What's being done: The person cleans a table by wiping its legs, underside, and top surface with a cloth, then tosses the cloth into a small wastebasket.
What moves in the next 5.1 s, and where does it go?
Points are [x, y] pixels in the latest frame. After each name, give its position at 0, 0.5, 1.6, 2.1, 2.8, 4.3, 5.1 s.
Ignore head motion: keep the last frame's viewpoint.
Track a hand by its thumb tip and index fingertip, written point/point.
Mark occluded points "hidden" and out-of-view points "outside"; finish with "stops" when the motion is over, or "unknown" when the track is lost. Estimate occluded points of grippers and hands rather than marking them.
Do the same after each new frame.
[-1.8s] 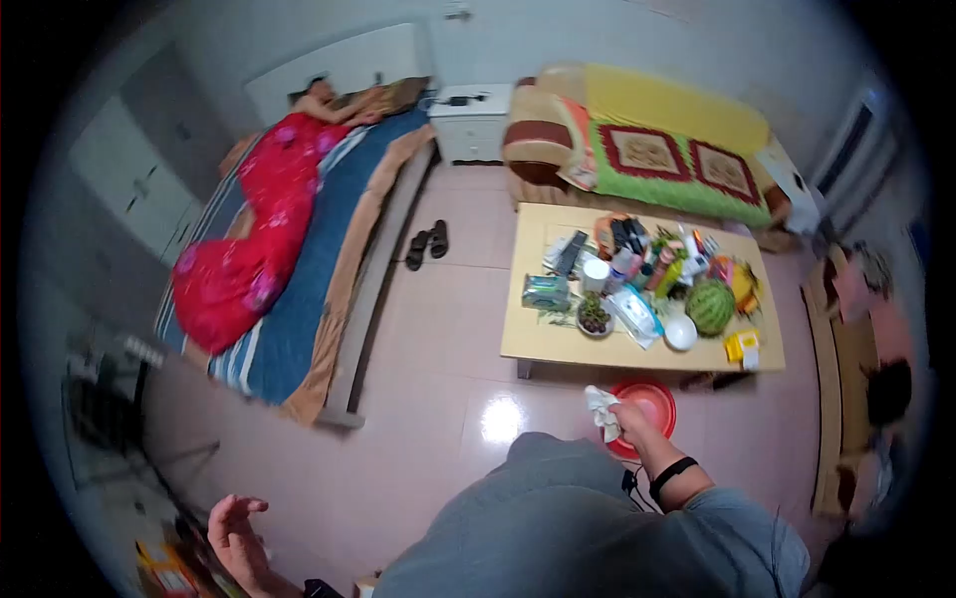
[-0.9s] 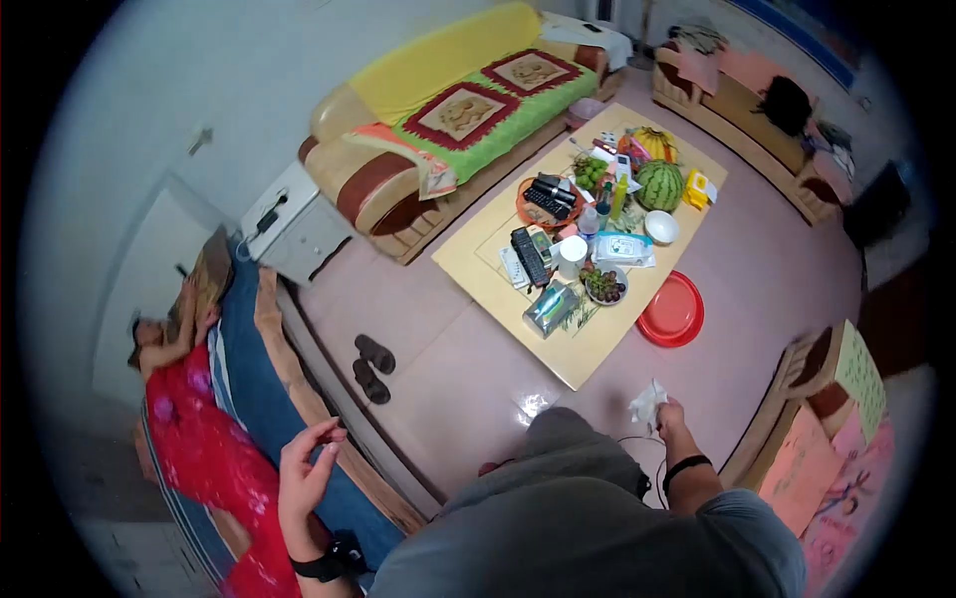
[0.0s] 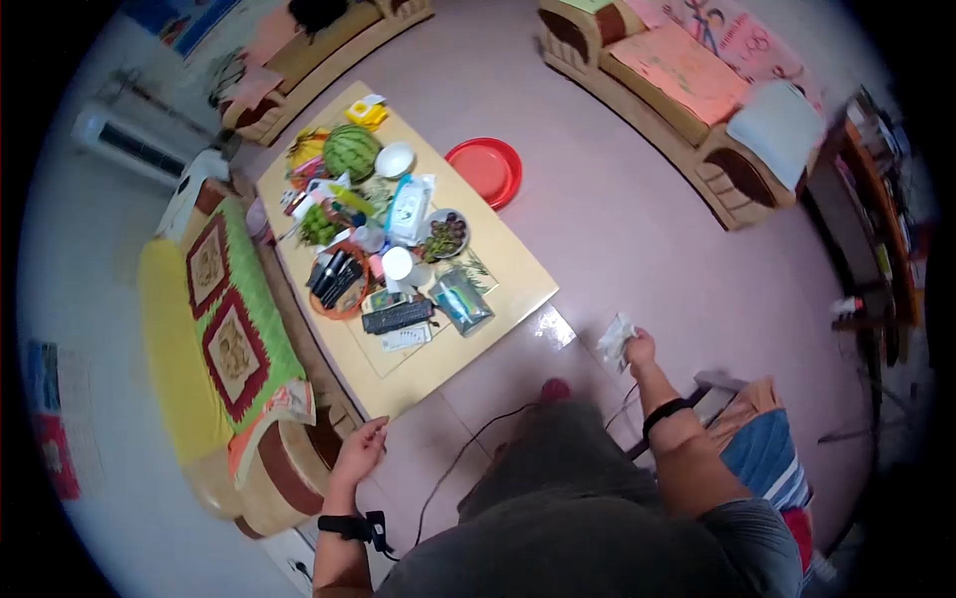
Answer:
white wiping cloth: [615, 342] [556, 310] [434, 396] [414, 411] [418, 383] [438, 379] [405, 402]
left hand: [386, 437]/[386, 424] [434, 359]/[446, 345] [432, 368]/[444, 354] [431, 369]/[443, 355] [434, 369]/[442, 352] stops
right hand: [627, 340]/[622, 329] [565, 314]/[568, 306] [438, 395]/[434, 389] [416, 413]/[411, 409] [416, 394]/[415, 382] [439, 384]/[442, 381] [405, 403]/[416, 396]

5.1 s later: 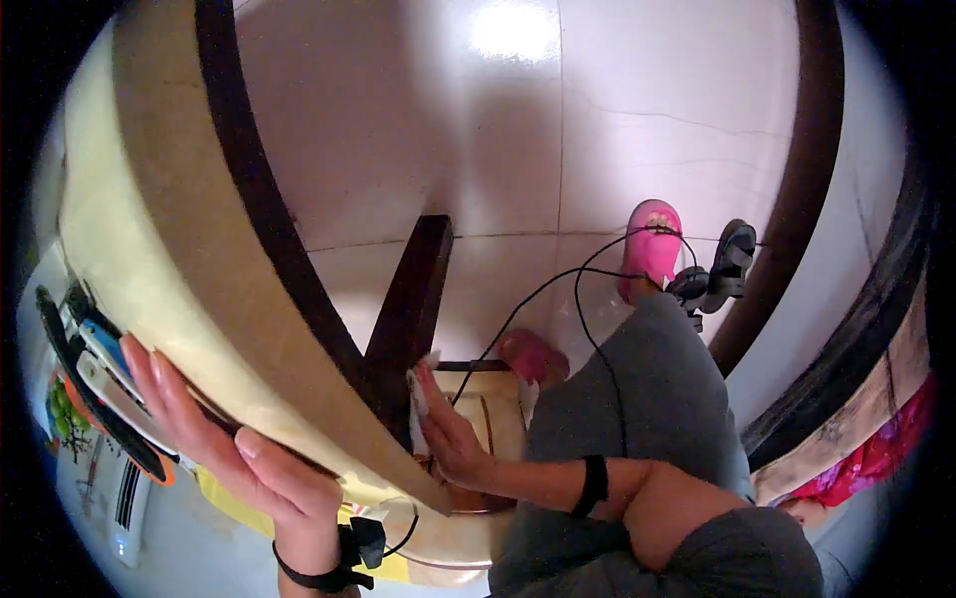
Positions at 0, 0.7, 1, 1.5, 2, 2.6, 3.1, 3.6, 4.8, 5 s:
white wiping cloth: [420, 404] [413, 287] [446, 434] [508, 578] [461, 476] [408, 295] [431, 252] [336, 433] hidden hidden
left hand: [240, 439]/[148, 348] [230, 400]/[157, 317] [218, 381]/[159, 304] outside [473, 482]/[451, 470] [423, 302]/[393, 291] [442, 253]/[434, 249] [390, 464]/[345, 439] [215, 428]/[210, 394] [221, 414]/[231, 386]
right hand: [420, 407]/[423, 357] [408, 290]/[384, 312] [401, 376]/[397, 403] [486, 561]/[458, 545] [441, 590]/[411, 552] [290, 471]/[239, 441] [287, 468]/[228, 429] [289, 469]/[227, 429] [291, 450]/[248, 419] [304, 448]/[259, 419]

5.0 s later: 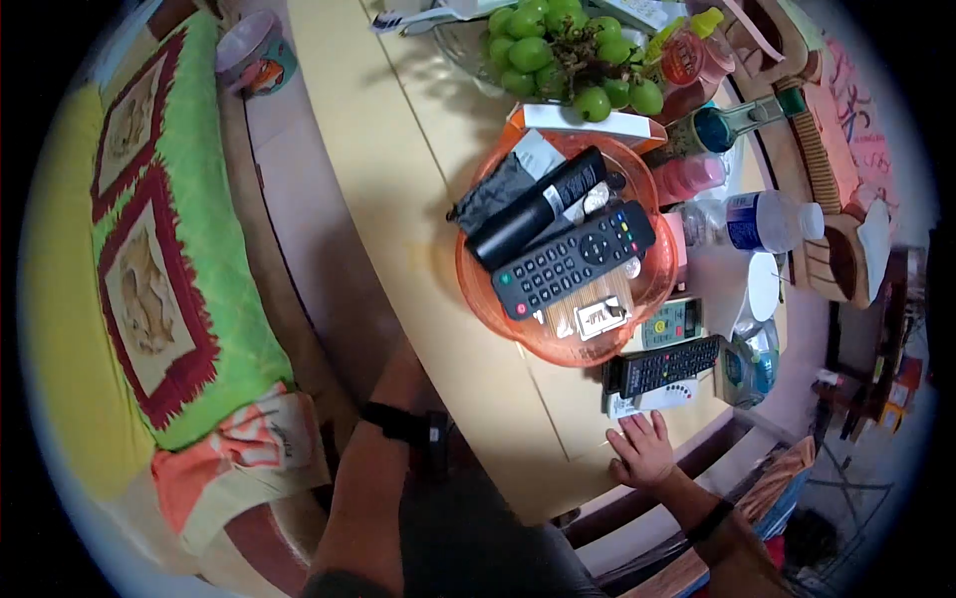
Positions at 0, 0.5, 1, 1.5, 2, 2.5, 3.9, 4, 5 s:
white wiping cloth: hidden hidden hidden hidden outside [280, 0] [336, 105] [349, 125] hidden
left hand: [444, 322]/[451, 314] [344, 215]/[383, 201] [338, 175]/[384, 186] [286, 22]/[320, 39] outside outside [336, 121]/[347, 117] [333, 158]/[348, 147] [316, 195]/[360, 189]
right hand: [615, 462]/[608, 434] [605, 464]/[606, 432] [604, 467]/[606, 430] [558, 501]/[589, 456] [349, 558]/[381, 541] [285, 275]/[310, 254] [271, 237]/[294, 225] [307, 203]/[335, 194] [365, 218]/[368, 198]

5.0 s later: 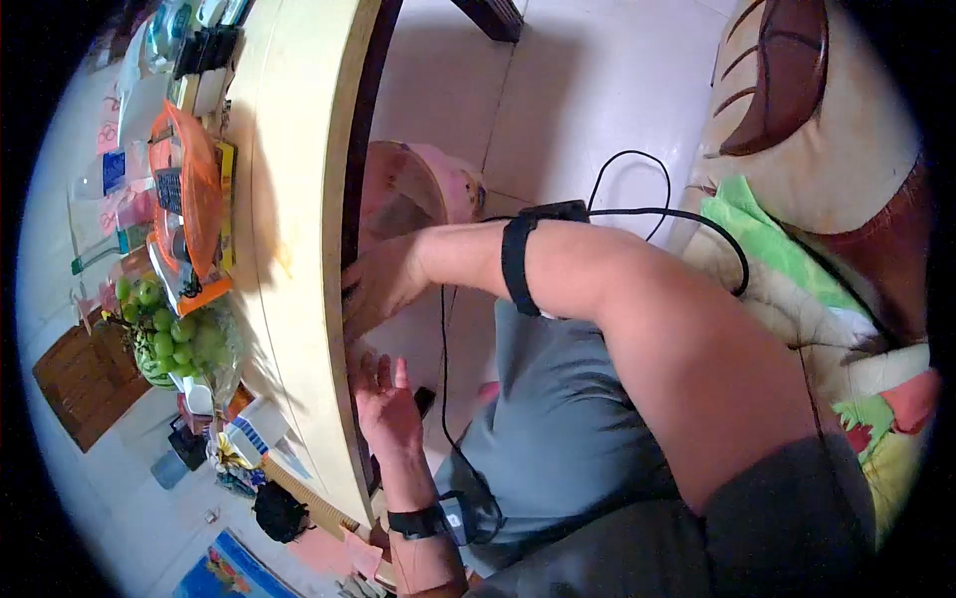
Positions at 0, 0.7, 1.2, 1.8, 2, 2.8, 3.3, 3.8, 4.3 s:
white wiping cloth: hidden hidden [385, 156] [405, 253] [389, 322] [380, 504] [399, 460] hidden hidden
left hand: [383, 392]/[358, 352] [398, 452]/[383, 414] [420, 504]/[406, 477] [425, 539]/[417, 532] [422, 544]/[413, 536] [376, 504]/[374, 501] [399, 462]/[394, 459] [418, 414]/[416, 408] [389, 451]/[384, 446]
right hand: [374, 325]/[341, 342] outside [342, 187]/[332, 181] [373, 282]/[383, 265] [371, 333]/[362, 329] [352, 503]/[341, 504] [352, 499]/[341, 499] [352, 497]/[340, 492] [353, 507]/[340, 497]

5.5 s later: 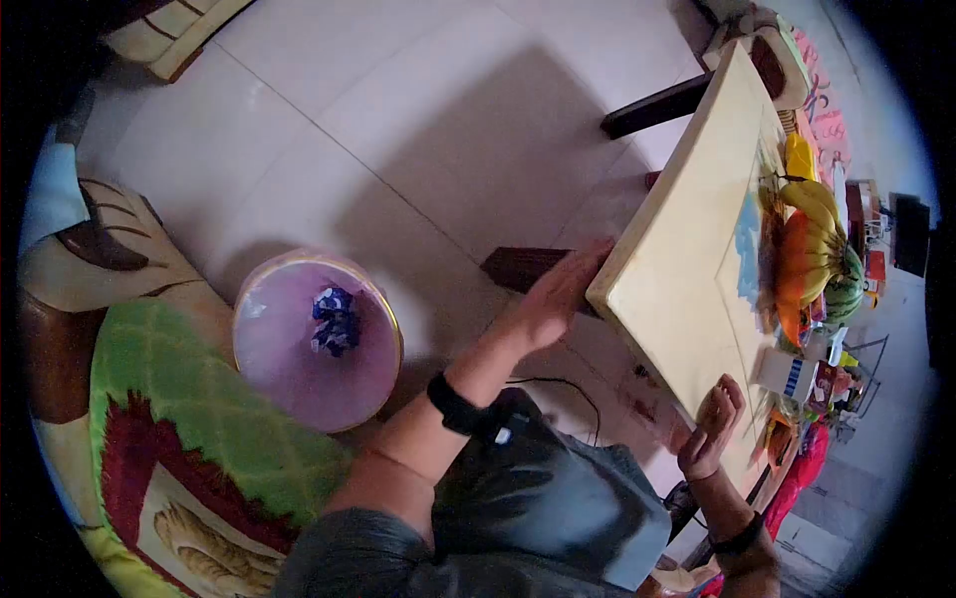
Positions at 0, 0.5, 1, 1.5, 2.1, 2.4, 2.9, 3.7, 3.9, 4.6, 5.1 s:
white wiping cloth: hidden hidden [545, 288] [709, 304] [738, 402] [710, 354] [736, 411] [739, 413] [760, 471] [731, 463] [736, 489]
left hand: [590, 264]/[606, 250] [572, 261]/[589, 251] [562, 295]/[566, 253] [635, 376]/[698, 351] [692, 435]/[705, 433] [653, 387]/[698, 388] [700, 433]/[726, 432] [696, 439]/[726, 439] [729, 474]/[738, 471] [711, 454]/[747, 444] [711, 453]/[728, 435]
right hand: [703, 426]/[720, 387] [706, 425]/[719, 387] [703, 429]/[725, 395] [700, 429]/[729, 403] [729, 433]/[747, 414] [746, 493]/[762, 479] [729, 512]/[744, 498] [715, 522]/[730, 510] [733, 508]/[758, 494] [721, 472]/[731, 463] [733, 491]/[744, 486]

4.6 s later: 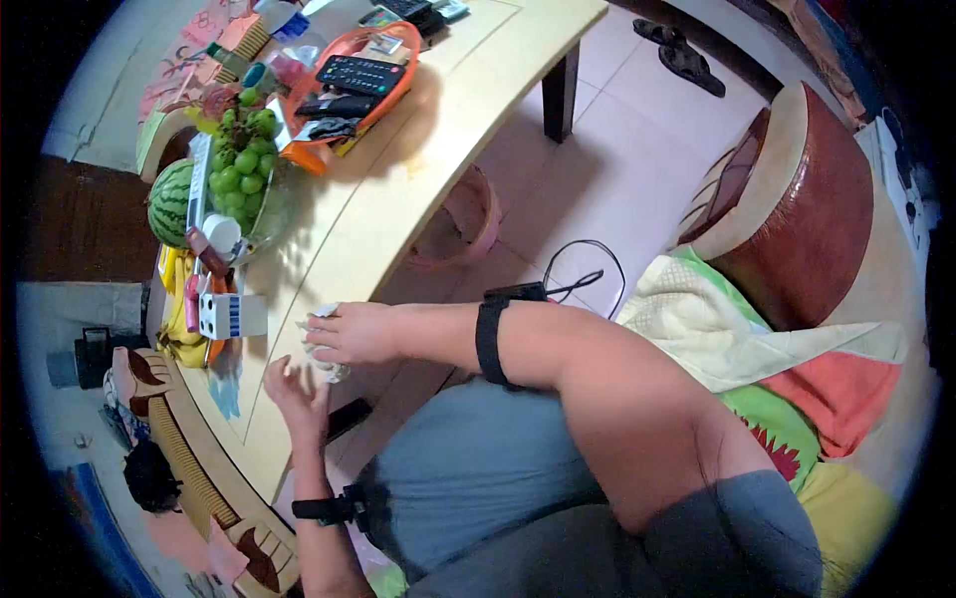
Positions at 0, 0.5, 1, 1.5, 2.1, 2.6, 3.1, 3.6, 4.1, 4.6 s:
white wiping cloth: [326, 344] [443, 175] [486, 114] [322, 310] [366, 183] [303, 241] [289, 366] [260, 511] [258, 502] [231, 404]
left hand: [325, 381]/[288, 360] [316, 398]/[300, 376] [316, 399]/[299, 377] [316, 398]/[300, 374] [319, 398]/[299, 377] [317, 399]/[296, 378] [359, 492]/[349, 478] [352, 517]/[343, 506] [348, 518]/[339, 507] [344, 521]/[342, 516]
right hand: [340, 355]/[322, 351] [455, 174]/[427, 167] [505, 129]/[474, 118] [327, 329]/[307, 302] [377, 183]/[383, 152] [304, 253]/[306, 218] [299, 379]/[276, 341] [269, 505]/[251, 507] [274, 511]/[268, 506] [233, 413]/[228, 400]

